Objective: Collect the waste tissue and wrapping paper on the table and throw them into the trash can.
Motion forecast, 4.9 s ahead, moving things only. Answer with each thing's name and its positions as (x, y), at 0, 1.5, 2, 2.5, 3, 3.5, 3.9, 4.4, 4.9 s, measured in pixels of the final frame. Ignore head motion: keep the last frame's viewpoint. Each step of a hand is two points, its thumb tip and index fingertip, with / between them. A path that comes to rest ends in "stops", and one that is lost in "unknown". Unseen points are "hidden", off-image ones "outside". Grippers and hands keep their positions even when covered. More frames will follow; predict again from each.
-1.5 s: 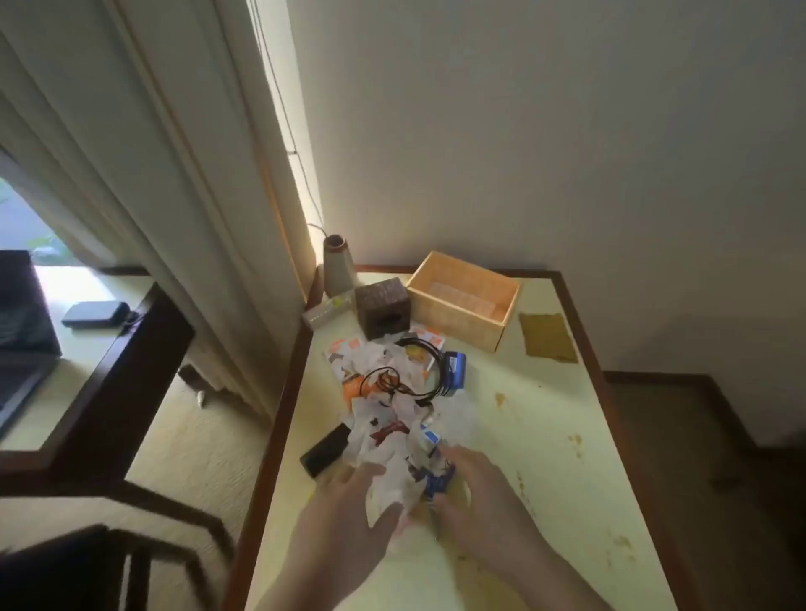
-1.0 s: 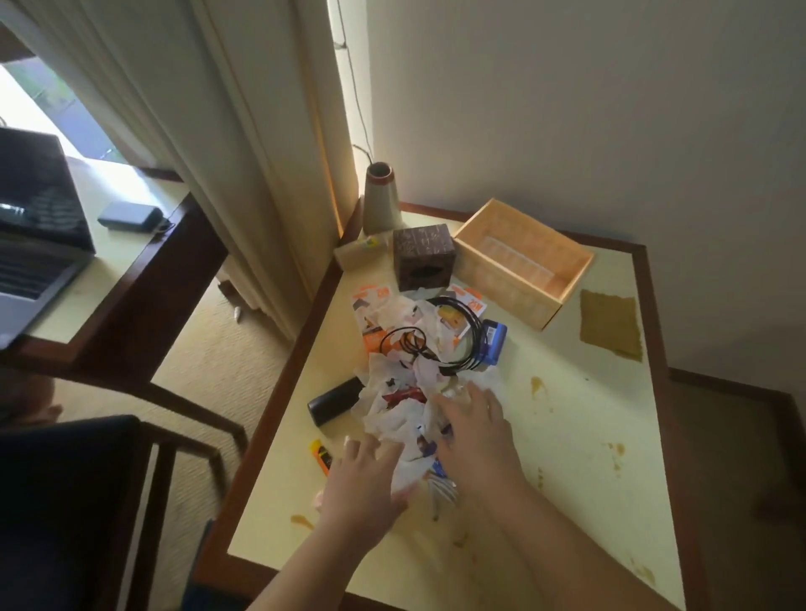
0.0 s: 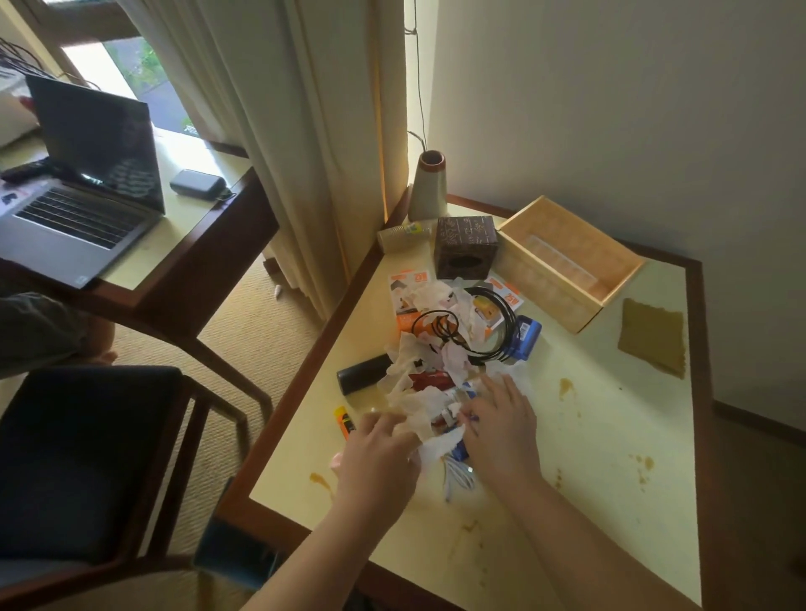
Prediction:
crumpled white tissue: (431, 426) (118, 589) (202, 537) hidden hidden hidden hidden hidden hidden
crumpled white tissue wad: (405, 368) (405, 368) (405, 368) (405, 368) (405, 368) (388, 396) (434, 391) (513, 381) (518, 386)
pink and white tissue scraps: (338, 462) (338, 462) (361, 468) (384, 474) (407, 479) (394, 459) (395, 417) (429, 388) (425, 360)
left hand: (422, 450)/(426, 434) (157, 592)/(159, 581) (223, 558)/(226, 540) (216, 494)/(214, 478) (382, 472)/(384, 462) (382, 465)/(383, 459) (391, 413)/(391, 407) (428, 378)/(424, 372) (415, 357)/(420, 364)
right hand: (464, 413)/(459, 408) (151, 570)/(144, 569) (234, 533)/(237, 509) (268, 505)/(256, 493) (433, 422)/(428, 390) (395, 407)/(377, 380) (439, 402)/(436, 387) (514, 404)/(519, 390) (527, 406)/(531, 393)

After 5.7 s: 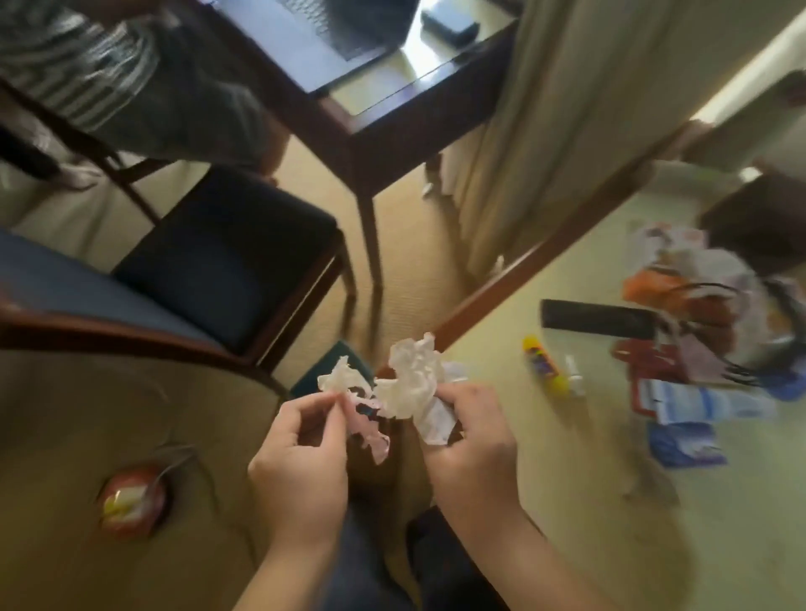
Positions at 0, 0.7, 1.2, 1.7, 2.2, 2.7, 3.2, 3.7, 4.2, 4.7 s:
crumpled white tissue wad: (413, 382) (347, 390) hidden hidden hidden hidden hidden hidden hidden hidden
pink and white tissue scraps: (354, 401) (319, 390) hidden hidden hidden hidden hidden hidden hidden hidden
crumpled pale pink tissue: (686, 256) (686, 256) (686, 256) (686, 256) (686, 256) (701, 263) (694, 274) (672, 269) (559, 293) (381, 338)
pink and white wrapping paper: (699, 355) (699, 355) (699, 355) (699, 355) (699, 355) (692, 350) (729, 352) (743, 303) (805, 292) (567, 334)
left hand: (342, 404)/(339, 397) (314, 384)/(315, 382) (331, 370)/(336, 365) (601, 337)/(604, 319) (761, 397)/(759, 389) (754, 291)/(745, 259) (752, 271)/(737, 245) (705, 257)/(706, 247) (613, 287)/(611, 274) (395, 347)/(397, 338)
right hand: (405, 418)/(426, 394) (338, 407)/(333, 391) (369, 422)/(358, 389) outside outside (713, 365)/(704, 357) (750, 363)/(758, 354) (796, 304)/(789, 297) outside (600, 355)/(595, 344)

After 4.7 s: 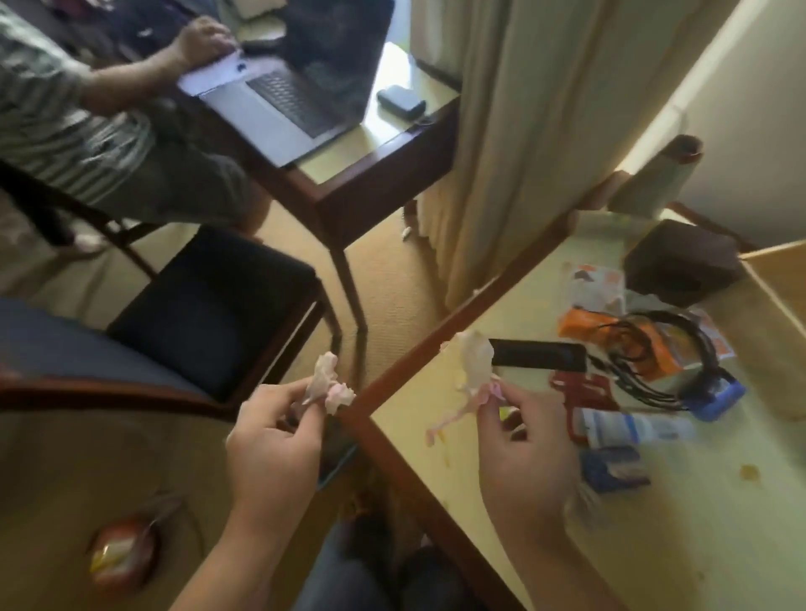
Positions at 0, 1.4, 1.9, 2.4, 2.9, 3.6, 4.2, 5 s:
small white tissue scrap: (594, 295) (594, 295) (594, 295) (594, 295) (597, 278) (425, 327) (260, 412) hidden
small white paper scrap: (647, 302) (647, 302) (647, 302) (647, 302) (641, 297) (606, 271) (266, 441) hidden
left hand: (324, 395)/(325, 388) (269, 440)/(270, 432) (402, 407)/(406, 399) (611, 353)/(618, 349) (607, 291)/(599, 284) (428, 329)/(425, 321) (251, 415)/(254, 411) (275, 420)/(276, 412)
right hand: (488, 394)/(490, 384) (293, 462)/(279, 440) (499, 432)/(495, 408) (688, 372)/(678, 355) (658, 292)/(643, 276) (616, 263)/(618, 246) (260, 441)/(258, 424) (305, 456)/(291, 435)

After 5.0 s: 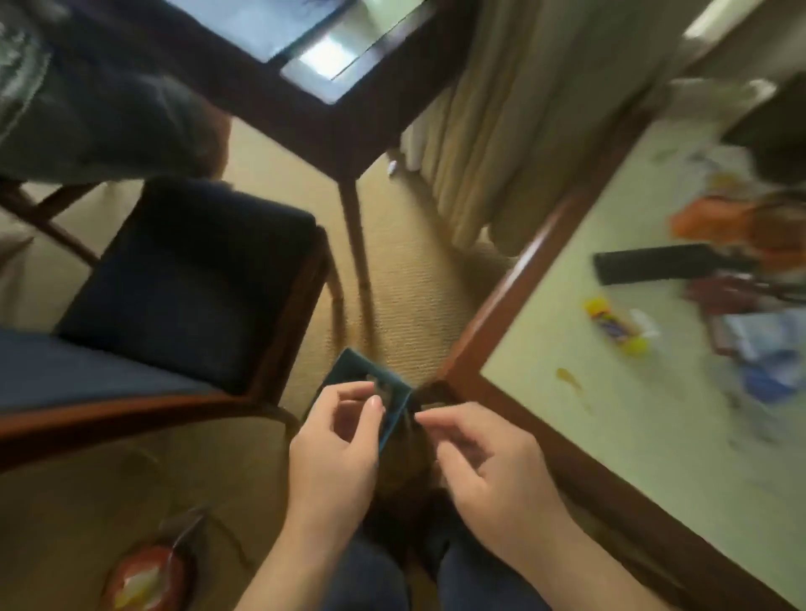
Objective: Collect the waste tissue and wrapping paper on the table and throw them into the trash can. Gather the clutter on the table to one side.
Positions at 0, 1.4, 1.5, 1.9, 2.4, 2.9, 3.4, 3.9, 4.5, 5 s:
blue Lux soap box: (771, 375) hidden hidden (766, 374) (742, 381) outside outside stops
yellow glue stick: (616, 325) (616, 325) (616, 325) (616, 325) (672, 324) (724, 318) outside outside outside outside
small white dropper bottle: (646, 328) (646, 328) (646, 328) (646, 328) (679, 327) (703, 321) (760, 344) (760, 344) (712, 336) outside
coiled white cable: (773, 389) (773, 389) (773, 389) (773, 389) (773, 389) (773, 389) (773, 389) (764, 379) outside outside
left hand: (376, 402)/(375, 390) outside outside (693, 392)/(677, 313) (648, 355)/(659, 324) (666, 358)/(671, 326) (729, 306)/(714, 293) (793, 180)/(771, 163) (720, 347)/(688, 316) outside
right hand: (440, 440)/(416, 418) outside outside (760, 423)/(770, 374) (775, 396)/(779, 344) outside outside outside/(795, 383) outside (793, 345)/(785, 313)

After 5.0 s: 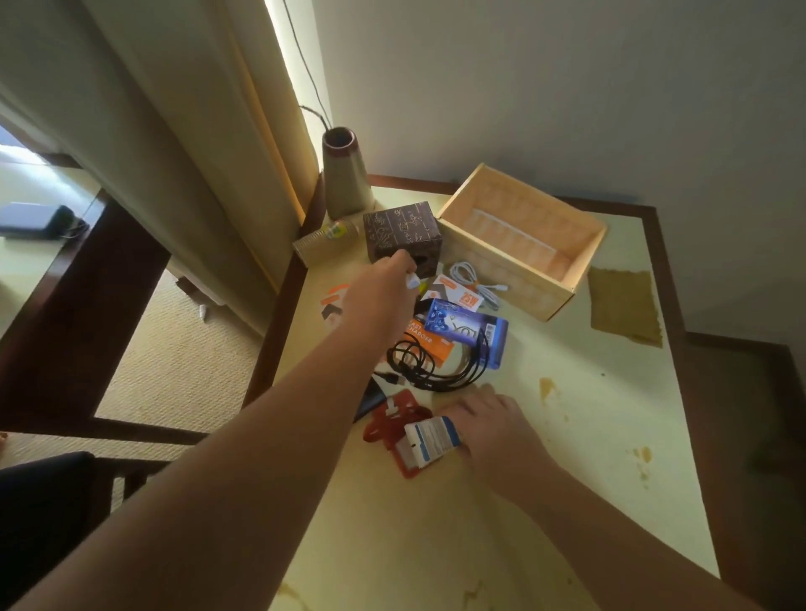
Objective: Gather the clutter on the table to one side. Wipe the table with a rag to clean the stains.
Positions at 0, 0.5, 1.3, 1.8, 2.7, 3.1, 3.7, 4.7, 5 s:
small white dropper bottle: (412, 280) (391, 292) (391, 292) hidden hidden hidden hidden hidden hidden
white and blue tube: (437, 437) (461, 267) (475, 293) stops
long black case: (369, 398) (348, 402) (329, 397) (359, 313) (349, 321) stops
red badge holder with lanyard: (398, 427) (398, 427) (400, 427) (427, 335) (418, 288) stops
olive yellow rag: (625, 305) (625, 305) (625, 305) (625, 305) (615, 298) (498, 441) (429, 454) outside (264, 538)
left hand: (414, 285)/(412, 266) (367, 388)/(359, 373) (329, 440)/(310, 406) (353, 338)/(332, 306) (447, 466)/(423, 416) (452, 460)/(424, 412) (256, 592)/(240, 552) outside outside
right hand: (454, 442)/(443, 414) (461, 285)/(475, 250) (390, 456)/(418, 409) (409, 376)/(433, 322) (610, 291)/(618, 270) (496, 440)/(509, 395) (410, 462)/(446, 434) outside (253, 570)/(246, 515)

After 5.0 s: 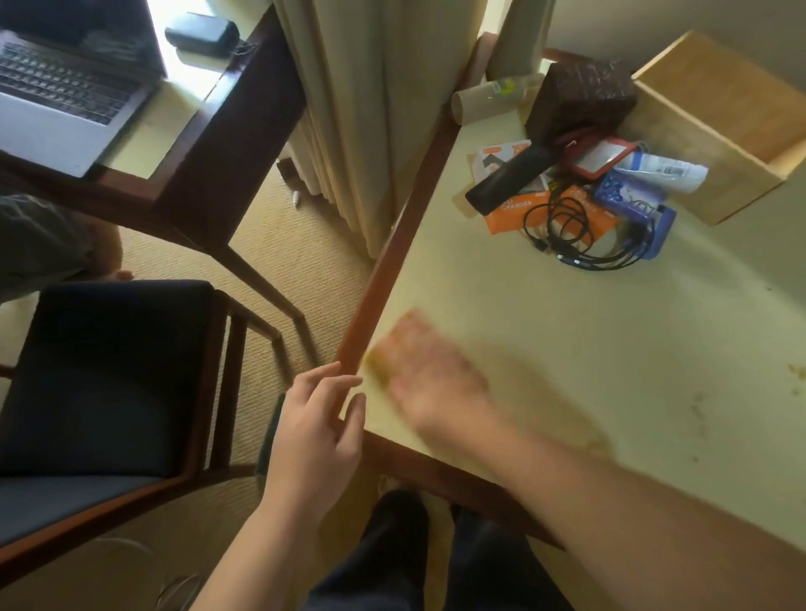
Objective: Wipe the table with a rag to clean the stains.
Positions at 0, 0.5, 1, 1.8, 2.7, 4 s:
olive yellow rag: (397, 359) (517, 381) (653, 339) outside (657, 349) (723, 420)
left hand: (364, 400)/(361, 382) (484, 353)/(477, 332) (565, 329)/(545, 293) stops
right hand: (395, 375)/(389, 332) (509, 384)/(500, 344) (640, 346)/(632, 309) (803, 331)/outside (647, 361)/(648, 323) (718, 456)/(729, 449)

